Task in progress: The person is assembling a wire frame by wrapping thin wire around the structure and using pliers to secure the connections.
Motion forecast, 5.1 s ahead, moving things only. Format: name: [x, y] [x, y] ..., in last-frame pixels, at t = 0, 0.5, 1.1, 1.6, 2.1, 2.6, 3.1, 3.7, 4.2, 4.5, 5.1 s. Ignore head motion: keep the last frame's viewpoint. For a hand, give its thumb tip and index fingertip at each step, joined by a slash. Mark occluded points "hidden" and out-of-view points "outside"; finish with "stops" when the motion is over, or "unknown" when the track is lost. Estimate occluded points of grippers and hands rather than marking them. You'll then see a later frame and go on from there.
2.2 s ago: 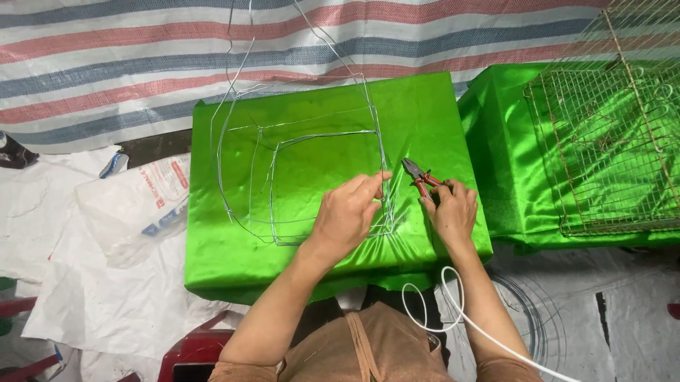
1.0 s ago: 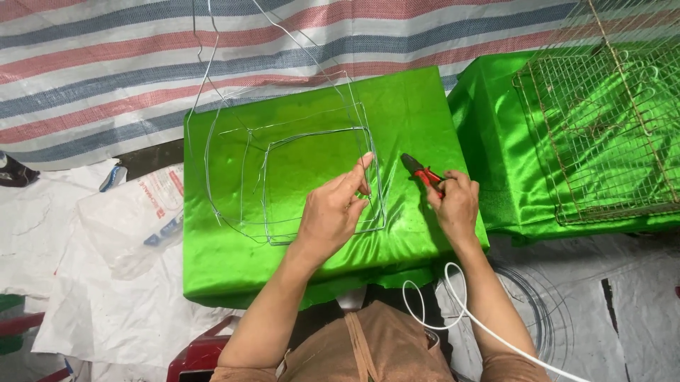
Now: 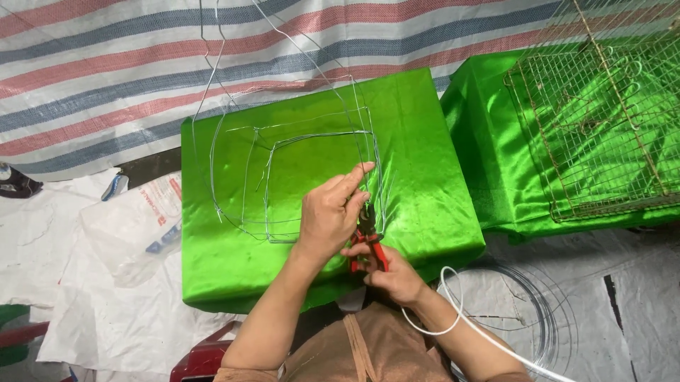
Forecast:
red-handled pliers: [368, 236] [365, 230] [366, 232] [382, 256] [391, 268] [367, 261] [412, 270] [393, 267] [385, 262] [388, 267] [390, 266]
box-shaped wire frame: [292, 143] [291, 145] [287, 148] [285, 147] [284, 155] [286, 154] [292, 155] [285, 154] [284, 156] stops
left hand: [364, 192]/[368, 166] [363, 192]/[366, 166] [359, 199]/[362, 171] [359, 189]/[356, 183] [361, 196]/[364, 186] [352, 205]/[348, 162] [346, 195]/[338, 163] [339, 194]/[334, 187] [336, 201]/[332, 199] [336, 203]/[335, 202] [345, 208]/[342, 209]
right hand: [362, 284]/[345, 252] [348, 270]/[345, 253] [354, 275]/[350, 262] [387, 303]/[373, 280] [412, 295]/[392, 270] [361, 287]/[348, 261] [348, 293]/[336, 263] [337, 288]/[325, 262] [342, 287]/[341, 281] [341, 286]/[342, 284] [342, 284]/[346, 290]

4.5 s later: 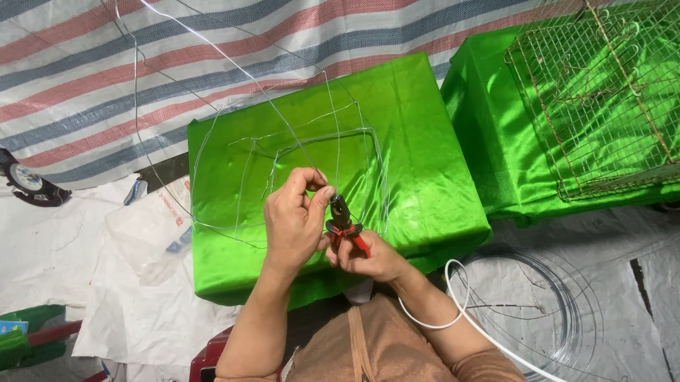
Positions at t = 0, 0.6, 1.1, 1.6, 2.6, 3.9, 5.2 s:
red-handled pliers: [343, 228] [347, 229] [355, 234] [401, 226] [417, 187] stops
box-shaped wire frame: [271, 143] [273, 145] [277, 148] [281, 148] [276, 145] [274, 146] [306, 148]
left hand: [324, 186]/[323, 185] [333, 191]/[330, 192] [340, 193]/[338, 193] [338, 186]/[339, 184] [339, 201]/[335, 157] [344, 191]/[337, 152] [284, 219]/[289, 214]
right hand: [338, 269]/[338, 267] [338, 268]/[342, 273] [349, 275]/[341, 265] [394, 255]/[389, 225] [360, 209]/[357, 204] [344, 185]/[346, 174] [386, 136]/[390, 127]

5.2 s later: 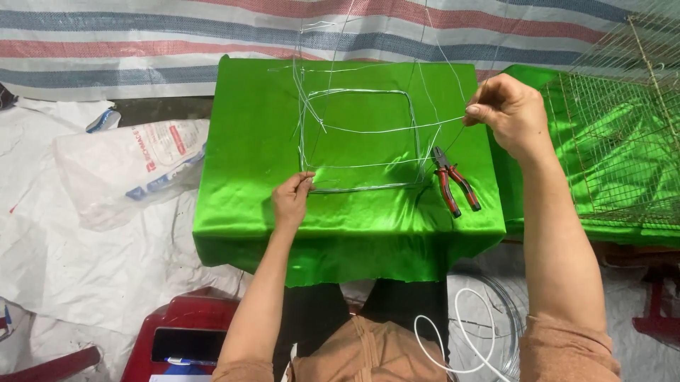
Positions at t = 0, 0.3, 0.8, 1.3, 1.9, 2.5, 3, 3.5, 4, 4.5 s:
left hand: [309, 179]/[315, 175] [310, 194]/[319, 179] [270, 115]/[275, 113] [306, 100]/[313, 84] [307, 95]/[309, 91] [295, 98]/[289, 89] [301, 154]/[292, 147] [295, 136]/[301, 136] [290, 165]/[279, 145] [306, 173]/[299, 164]
right hand: [467, 110]/[475, 102] [473, 109]/[479, 103] [483, 112]/[492, 107] [481, 124]/[487, 118] [494, 125]/[500, 116] [472, 130]/[484, 121] [475, 128]/[486, 118] [465, 130]/[473, 125] [446, 113]/[451, 104] [455, 111]/[458, 104]

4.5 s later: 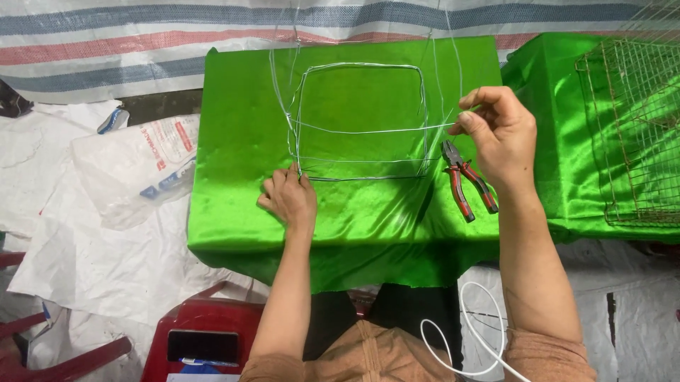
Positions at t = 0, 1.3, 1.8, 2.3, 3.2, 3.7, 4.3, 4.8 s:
box-shaped wire frame: [363, 98] [361, 110] [355, 111] [361, 113] [355, 112] [358, 112] [368, 108] [361, 108]
left hand: [303, 178]/[295, 168] [298, 194]/[299, 185] [297, 194]/[302, 190] [309, 198]/[306, 196] [296, 145]/[280, 126] [286, 138]/[291, 141] [275, 120]/[292, 116] [282, 123]/[288, 123]
right hand: [462, 111]/[465, 103] [455, 138]/[455, 129] [448, 128]/[449, 119] [427, 129]/[427, 119] [431, 128]/[425, 129] [427, 128]/[422, 129] stops

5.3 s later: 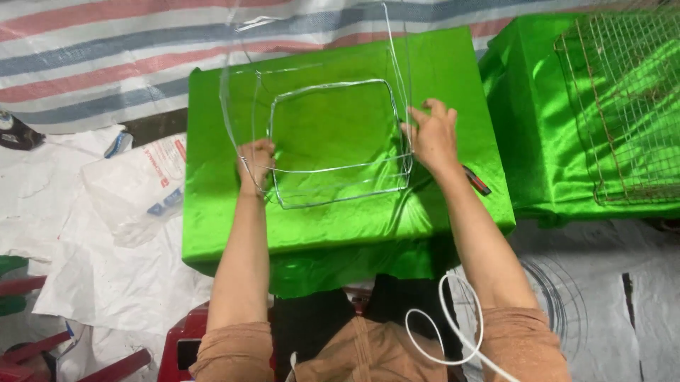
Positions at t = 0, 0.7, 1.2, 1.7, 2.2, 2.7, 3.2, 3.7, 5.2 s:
box-shaped wire frame: [326, 119] [318, 133] [318, 141] stops
length of thin wire: hidden hidden hidden [524, 351] [582, 352] [469, 319] [388, 308] [321, 263] [373, 280]
left hand: [272, 149]/[275, 146] [240, 193]/[230, 178] [217, 253]/[209, 243] [279, 252]/[282, 249] [439, 298]/[449, 272] [420, 297]/[410, 296] [300, 288]/[305, 272] [212, 284]/[210, 272] [317, 260]/[320, 255]
right hand: [404, 123]/[408, 113] [459, 277]/[453, 268] [437, 277]/[431, 274] [532, 335]/[525, 330] outside outside/[620, 380] [481, 310]/[471, 305] [432, 276]/[423, 265] [397, 288]/[380, 277]

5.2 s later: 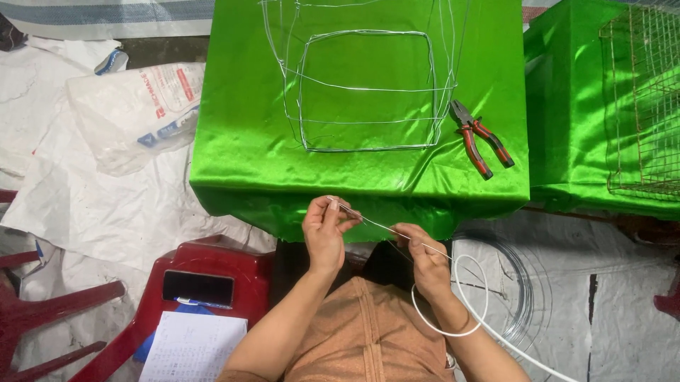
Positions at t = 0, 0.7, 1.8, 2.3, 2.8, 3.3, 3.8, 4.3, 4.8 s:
length of thin wire: [388, 229] [387, 242] [389, 240] [394, 230] [402, 225] [393, 228] [422, 238] [405, 193] [464, 219]
left hand: [333, 203]/[337, 199] [343, 207]/[349, 202] [362, 209]/[367, 202] [378, 213]/[382, 209] [385, 217]/[391, 206] [377, 222]/[385, 233] [384, 260]/[381, 272] [291, 243]/[303, 238] [448, 218]/[436, 219]
right hand: [413, 238]/[395, 227] [406, 265]/[393, 242] [398, 243]/[394, 241] [404, 235]/[397, 230] [416, 233]/[409, 228] [411, 230]/[405, 228] [465, 228]/[463, 228] [555, 217]/[553, 210] [510, 220]/[512, 218]

